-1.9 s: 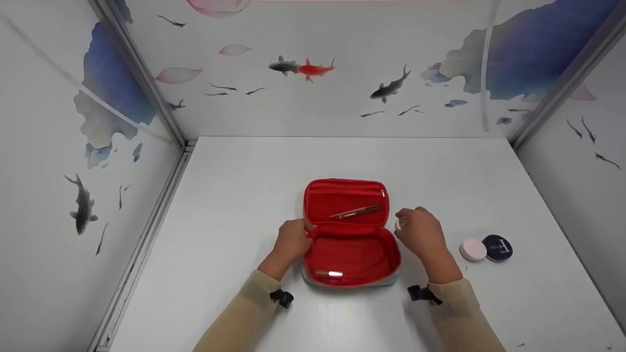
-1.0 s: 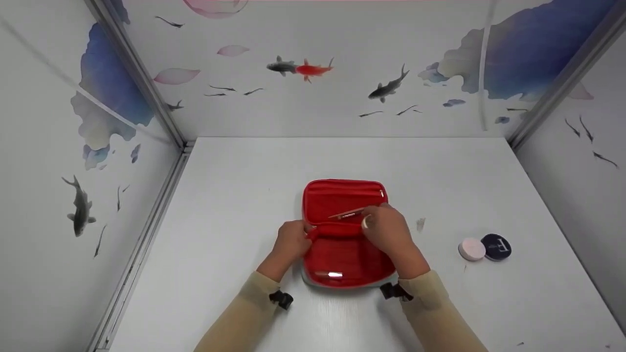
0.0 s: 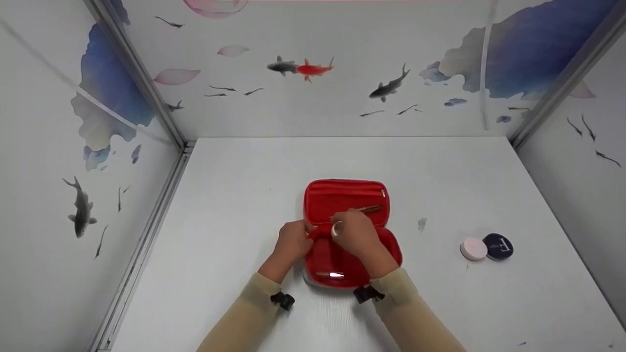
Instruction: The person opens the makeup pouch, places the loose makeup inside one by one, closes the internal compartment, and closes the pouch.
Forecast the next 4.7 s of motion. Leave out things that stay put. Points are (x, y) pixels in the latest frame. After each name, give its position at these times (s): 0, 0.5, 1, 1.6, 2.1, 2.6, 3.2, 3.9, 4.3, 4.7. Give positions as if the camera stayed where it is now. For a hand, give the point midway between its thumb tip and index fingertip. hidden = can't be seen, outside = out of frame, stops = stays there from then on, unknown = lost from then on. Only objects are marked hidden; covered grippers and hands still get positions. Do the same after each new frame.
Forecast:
small gold-rimmed jar: (338, 230) (329, 238) (324, 242) stops
right hand: (336, 230) (327, 240) (323, 243) (323, 240) (325, 240) (337, 245) (363, 238) (393, 233) (412, 230) (433, 232)

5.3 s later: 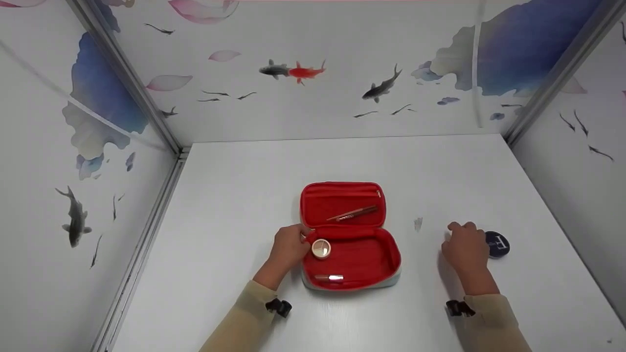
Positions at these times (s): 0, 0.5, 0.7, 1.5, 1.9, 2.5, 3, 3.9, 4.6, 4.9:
pale pink round jar: (468, 246) (465, 246) (464, 246) (462, 246) (460, 245) (443, 238) (427, 233) (389, 229) (361, 234) (352, 238)
right hand: (452, 236) (457, 240) (457, 242) (455, 247) (455, 246) (436, 238) (420, 232) (385, 225) (356, 235) (347, 240)

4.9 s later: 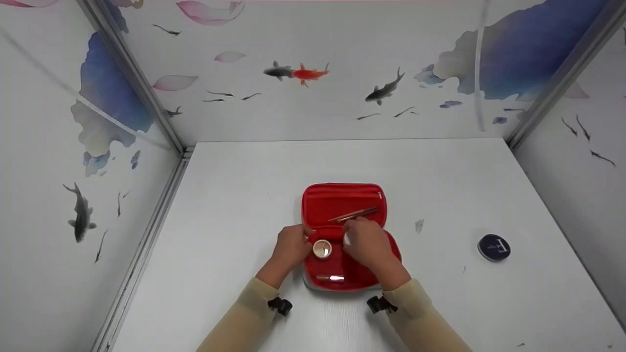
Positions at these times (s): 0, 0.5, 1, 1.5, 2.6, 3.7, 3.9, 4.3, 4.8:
pale pink round jar: (353, 239) (343, 246) stops
right hand: (348, 241) (338, 247) (338, 247) (338, 248) (359, 242) (409, 230) (426, 228) (443, 226) (459, 224)

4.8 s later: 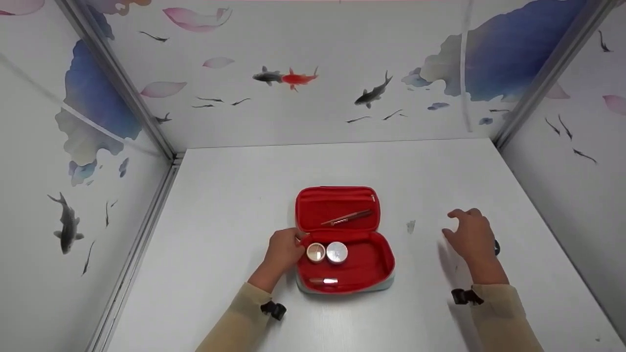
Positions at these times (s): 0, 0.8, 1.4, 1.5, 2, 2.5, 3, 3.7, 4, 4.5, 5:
dark navy round compact: (492, 246) (484, 244) (480, 243) (481, 243) (482, 244) (479, 242) (460, 238) (424, 235) (414, 232) (394, 230) (378, 235)
right hand: (450, 223) (469, 232) (472, 241) (473, 242) (476, 244) (473, 243) (453, 237) (417, 234) (408, 230) (387, 227) (373, 234)

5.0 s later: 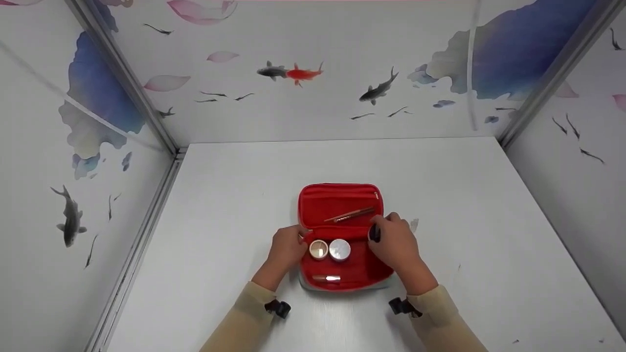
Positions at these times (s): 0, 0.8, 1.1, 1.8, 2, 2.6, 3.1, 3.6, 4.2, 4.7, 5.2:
dark navy round compact: (381, 233) (368, 241) (366, 244) (362, 248) (362, 248) (365, 259) stops
left hand: (312, 239) (312, 240) (312, 240) (312, 240) (312, 240) (312, 235) (304, 211) (308, 211) (313, 215) (370, 217) (390, 218)
right hand: (376, 231) (363, 240) (361, 244) (356, 248) (356, 249) (379, 224) (387, 198) (389, 194) (395, 204) (395, 209) (395, 211)

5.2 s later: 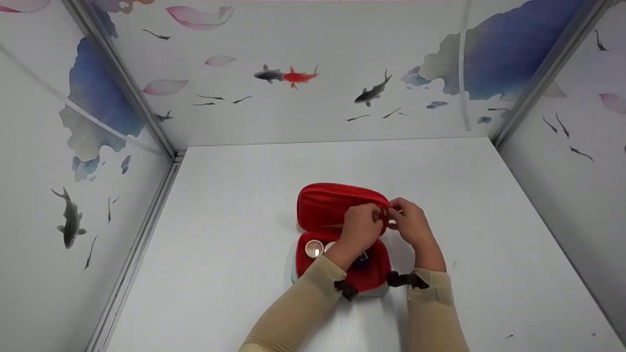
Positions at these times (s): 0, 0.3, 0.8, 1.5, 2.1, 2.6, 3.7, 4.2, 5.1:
left hand: (385, 217) (387, 216) (385, 218) (384, 220) (382, 223) (382, 216) (378, 216) (374, 216) (368, 216)

